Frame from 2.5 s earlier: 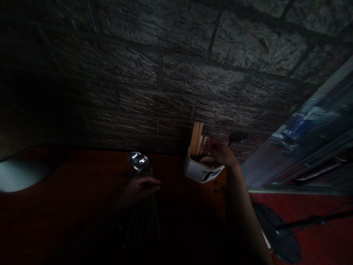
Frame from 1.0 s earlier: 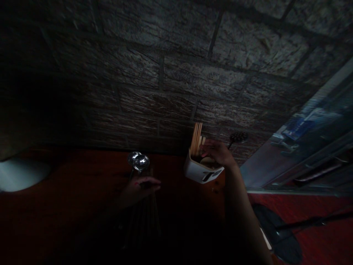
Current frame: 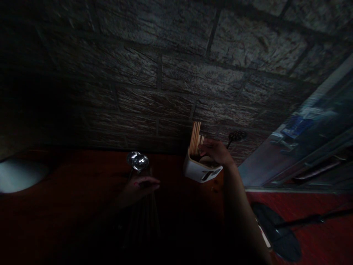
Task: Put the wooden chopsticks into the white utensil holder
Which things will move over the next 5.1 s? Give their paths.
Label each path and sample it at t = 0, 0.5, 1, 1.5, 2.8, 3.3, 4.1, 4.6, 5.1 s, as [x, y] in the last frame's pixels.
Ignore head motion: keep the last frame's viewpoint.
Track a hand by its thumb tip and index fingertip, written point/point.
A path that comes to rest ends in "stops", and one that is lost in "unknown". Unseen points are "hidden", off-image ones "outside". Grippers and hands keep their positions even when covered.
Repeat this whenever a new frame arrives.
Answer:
right hand: [199, 146]/[199, 146] [202, 143]/[204, 144] [201, 144]/[206, 148] [200, 145]/[205, 149] [202, 144]/[208, 150] [200, 144]/[204, 150] [199, 145]/[203, 151] [201, 146]/[202, 146] [202, 144]/[203, 145]

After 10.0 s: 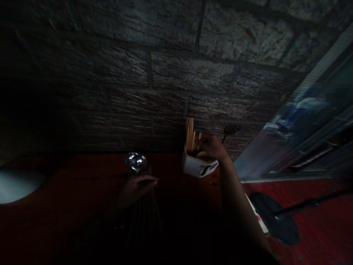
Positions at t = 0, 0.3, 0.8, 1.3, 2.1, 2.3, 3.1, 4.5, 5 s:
left hand: [155, 182]/[157, 182] [155, 181]/[157, 181] [178, 145]/[174, 138] [191, 140]/[188, 139] unknown

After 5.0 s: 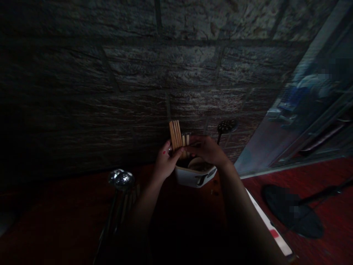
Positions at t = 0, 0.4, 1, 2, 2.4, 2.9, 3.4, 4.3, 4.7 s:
left hand: [184, 148]/[180, 139] [184, 149]/[181, 141] [184, 149]/[183, 145] [182, 148]/[183, 146] [182, 149]/[182, 145] [181, 149]/[181, 143] [182, 149]/[181, 144] [178, 144]/[177, 140] [178, 143]/[177, 139]

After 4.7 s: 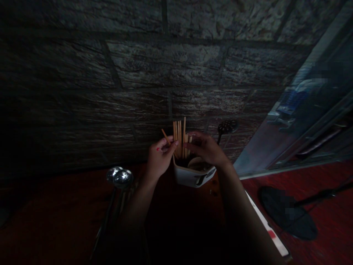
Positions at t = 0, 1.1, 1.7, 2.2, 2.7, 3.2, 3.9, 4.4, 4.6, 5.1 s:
pale wooden chopsticks: [189, 148] [189, 147] [185, 157] [186, 163] stops
bunch of brown wooden chopsticks: [179, 139] [178, 139] [177, 139] [176, 140] [177, 139] [183, 139] [197, 134] [187, 138] stops
single brown wooden chopstick: [168, 141] [169, 140] [168, 141] [168, 143] [170, 142] [175, 137] [176, 133] hidden hidden hidden
left hand: [179, 142]/[178, 137] [180, 145]/[180, 141] [179, 146]/[181, 142] [182, 149]/[182, 144] [176, 149]/[175, 146] [177, 144]/[178, 137] [178, 142]/[180, 130] [182, 144]/[185, 138] [183, 146]/[184, 140] [183, 148]/[186, 145]
right hand: [184, 145]/[184, 138] [187, 145]/[188, 138] [183, 164]/[178, 161] [192, 165]/[183, 158] [178, 150]/[173, 140] [179, 147]/[179, 145] [191, 142]/[187, 137] [185, 145]/[182, 142] [185, 144]/[183, 141] [185, 145]/[183, 145]

